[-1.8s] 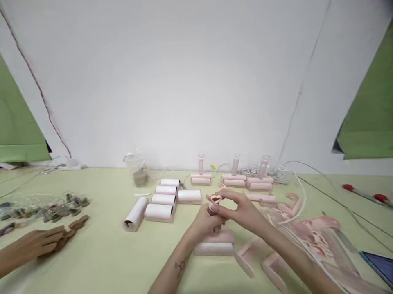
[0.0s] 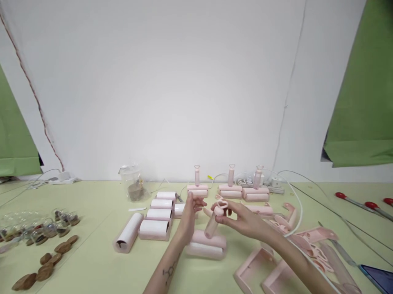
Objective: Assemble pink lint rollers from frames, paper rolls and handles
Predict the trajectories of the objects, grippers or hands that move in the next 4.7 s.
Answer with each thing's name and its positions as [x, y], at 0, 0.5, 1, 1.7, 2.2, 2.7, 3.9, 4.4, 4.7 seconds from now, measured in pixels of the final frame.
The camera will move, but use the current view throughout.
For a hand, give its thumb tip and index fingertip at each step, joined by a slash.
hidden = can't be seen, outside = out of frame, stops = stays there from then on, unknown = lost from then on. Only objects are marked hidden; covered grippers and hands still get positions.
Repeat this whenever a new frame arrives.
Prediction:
assembled pink lint roller: [206, 242] [246, 195] [225, 201] stops
pink roller frame: [217, 201] [221, 203] [216, 241] [213, 270] [223, 283] stops
white paper roll: [180, 210] [180, 210] [180, 210] [182, 211] [220, 217] [220, 216] [223, 224] [228, 216] [229, 217]
translucent pink roller cover: [180, 216] [180, 216] [180, 216] [182, 217] [213, 205] [199, 201] [208, 238] stops
round pink end cap: hidden hidden hidden hidden hidden hidden [204, 232] [204, 232] [206, 256]
left hand: [197, 194]/[206, 200] [222, 208]/[222, 200] [198, 252]/[207, 240] [200, 270]/[203, 253] [207, 202]/[197, 200] [201, 200]/[191, 192] [202, 220]/[208, 217] [206, 241]/[207, 238] [209, 260]/[211, 259]
right hand: [217, 217]/[215, 213] [251, 172]/[248, 163] [221, 176]/[221, 169] [180, 205]/[180, 201] [217, 199]/[208, 209] [216, 201]/[210, 206] [215, 207]/[217, 210] [222, 201]/[224, 203] [222, 201]/[224, 203]

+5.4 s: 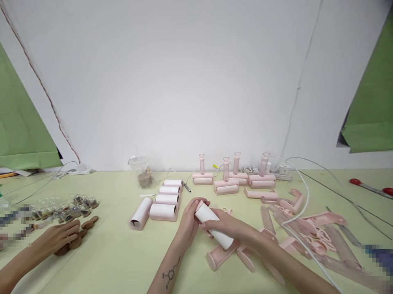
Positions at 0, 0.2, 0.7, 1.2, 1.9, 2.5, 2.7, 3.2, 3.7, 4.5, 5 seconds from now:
pink roller frame: [220, 256] [220, 256] [220, 256] [220, 256] [220, 256] [216, 251] [226, 216] [224, 234] [222, 243] [221, 231] [205, 207]
white paper roll: [214, 225] [216, 225] [219, 221] [202, 204] [210, 209] [187, 210] [189, 213] [211, 224] [214, 232] [210, 224] [207, 219]
translucent pink roller cover: [211, 217] [211, 217] [211, 217] [211, 217] [211, 217] [211, 217] [211, 217] [211, 217] [211, 217] [211, 224] [211, 227]
round pink end cap: [199, 207] [200, 207] [204, 206] [189, 205] [208, 226] [189, 226] [196, 226] [218, 246] hidden hidden hidden
left hand: [200, 199]/[205, 201] [201, 201]/[208, 202] [209, 206]/[208, 198] [198, 205]/[193, 194] [195, 200]/[197, 189] [184, 195]/[189, 201] [183, 198]/[186, 200] [208, 207]/[204, 200] [222, 252]/[220, 224] [221, 238]/[220, 211] [204, 229]/[190, 205]
right hand: [204, 227]/[203, 224] [205, 226]/[203, 219] [209, 222]/[208, 218] [214, 192]/[204, 196] [203, 229]/[206, 187] [223, 250]/[217, 244] [217, 198]/[215, 197] [217, 196]/[215, 203] [230, 230]/[227, 232] [227, 233]/[220, 220] [204, 205]/[198, 201]

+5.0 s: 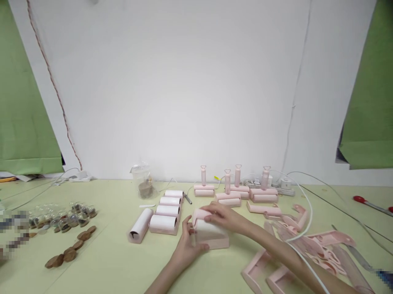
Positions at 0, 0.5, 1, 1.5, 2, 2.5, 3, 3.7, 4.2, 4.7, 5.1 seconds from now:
pink roller frame: [208, 219] [211, 233] [214, 232] [214, 232] [211, 234] [211, 235] [211, 233] [213, 248] [216, 257] [219, 253] [216, 248]
white paper roll: [209, 232] [212, 244] [215, 242] [215, 242] [214, 244] [214, 245] [214, 245] [207, 251] [209, 259] [211, 254] [210, 253]
translucent pink roller cover: [212, 242] [213, 250] [215, 247] [215, 247] [215, 249] [214, 250] [214, 250] hidden hidden [208, 259] [208, 258]
translucent pink handle tube: hidden hidden hidden [266, 224] [221, 226] [213, 223] [212, 218] [212, 227] [211, 230] [214, 229] [210, 225]
left hand: [206, 244]/[192, 217] [206, 248]/[197, 218] [205, 271]/[208, 252] [203, 243]/[202, 220] [207, 236]/[204, 231] [207, 236]/[205, 230] [207, 236]/[205, 230] [225, 264]/[211, 244] [229, 268]/[208, 245] [232, 266]/[206, 235] [220, 271]/[209, 229]
right hand: [206, 217]/[200, 213] [223, 221]/[225, 220] [271, 207]/[275, 210] [263, 225]/[266, 225] [228, 227]/[226, 222] [212, 234]/[218, 221] [215, 228]/[220, 218] [196, 227]/[204, 222] [193, 235]/[202, 228] [181, 206]/[188, 206] [185, 203]/[202, 206]

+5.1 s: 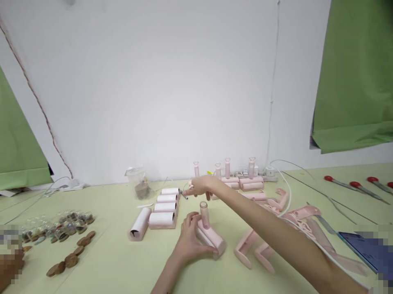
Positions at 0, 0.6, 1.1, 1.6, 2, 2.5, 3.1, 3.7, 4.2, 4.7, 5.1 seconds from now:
pink roller frame: [211, 234] [209, 231] [210, 231] [209, 231] [211, 230] [202, 195] [198, 190] stops
white paper roll: [206, 240] [208, 240] [209, 240] [209, 240] [209, 239] [203, 203] [198, 195] stops
translucent pink roller cover: [204, 244] [207, 245] [208, 245] [208, 245] [208, 244] [203, 207] [198, 199] stops
translucent pink handle tube: [204, 215] [204, 210] [205, 213] [205, 212] [206, 214] [203, 185] [196, 178] stops
pink handle cap with loop: [189, 190] [206, 190] [204, 198] [204, 198] [204, 197] [202, 172] [195, 168] stops
white paper roll: [162, 218] [162, 218] [162, 218] [162, 218] [162, 218] [162, 218] [161, 219] [167, 223] [172, 220] [213, 236] [215, 242]
translucent pink roller cover: [162, 226] [162, 226] [162, 226] [162, 226] [162, 226] [162, 226] [161, 227] [167, 230] [171, 228] [210, 231] [213, 238]
left hand: [215, 253]/[204, 219] [217, 217]/[210, 197] [215, 209]/[209, 217] [214, 211]/[210, 217] [215, 215]/[216, 210] [170, 212]/[166, 204] [169, 223]/[148, 210] [177, 229]/[154, 218] [181, 230]/[158, 216] [221, 236]/[210, 201] [209, 221]/[205, 212]
right hand: [180, 198]/[196, 199] [206, 187]/[207, 192] [201, 195]/[204, 201] [200, 197]/[201, 202] [200, 196]/[201, 203] [200, 175]/[199, 172] [195, 175]/[196, 166] [219, 259]/[208, 265] [230, 244]/[217, 221] [209, 220]/[204, 227] [212, 221]/[204, 227]

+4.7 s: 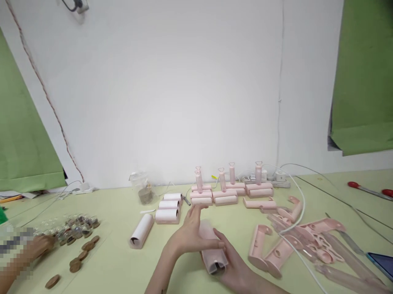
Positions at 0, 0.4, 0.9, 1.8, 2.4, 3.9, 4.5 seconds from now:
white paper roll: [212, 250] [216, 256] [210, 259] [218, 264] [219, 260] [217, 266] [213, 258]
translucent pink roller cover: [211, 244] [214, 250] [208, 253] [194, 233] [208, 228] [204, 229] [204, 229]
left hand: [221, 251]/[211, 210] [210, 233]/[207, 222] [204, 227]/[206, 231] [187, 215]/[189, 219] [202, 235]/[197, 218] [203, 235]/[210, 225] [204, 236]/[209, 229]
right hand: [211, 231]/[205, 238] [214, 232]/[206, 238] [215, 235]/[203, 247] [213, 239]/[205, 250] [215, 238]/[204, 245] [211, 239]/[204, 257] [210, 229]/[205, 250]

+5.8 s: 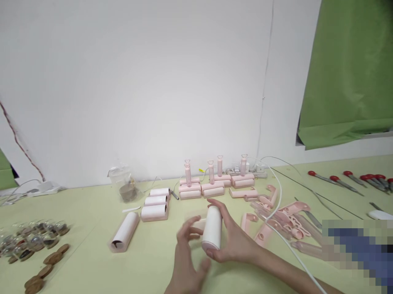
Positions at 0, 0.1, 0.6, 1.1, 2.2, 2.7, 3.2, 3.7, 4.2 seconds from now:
white paper roll: [212, 229] [211, 238] [192, 244] [189, 240] [199, 248] [201, 242] [215, 272] [213, 285] [202, 249]
pink roller frame: [246, 225] [246, 225] [241, 238] [220, 220] [210, 250] [208, 246] [227, 277] outside [210, 256]
left hand: [206, 249]/[194, 221] [193, 226]/[190, 215] [188, 217]/[192, 222] [181, 218]/[185, 218] [191, 222]/[193, 220] [216, 251]/[202, 224] [217, 292]/[211, 269] outside/[223, 279] [216, 268]/[208, 231]
right hand: [209, 256]/[208, 204] [211, 271]/[203, 210] [247, 228]/[237, 228] [215, 204]/[214, 202] [207, 221]/[204, 215] [213, 233]/[214, 234] [230, 276]/[234, 285] [233, 275]/[239, 282] [216, 238]/[216, 245]

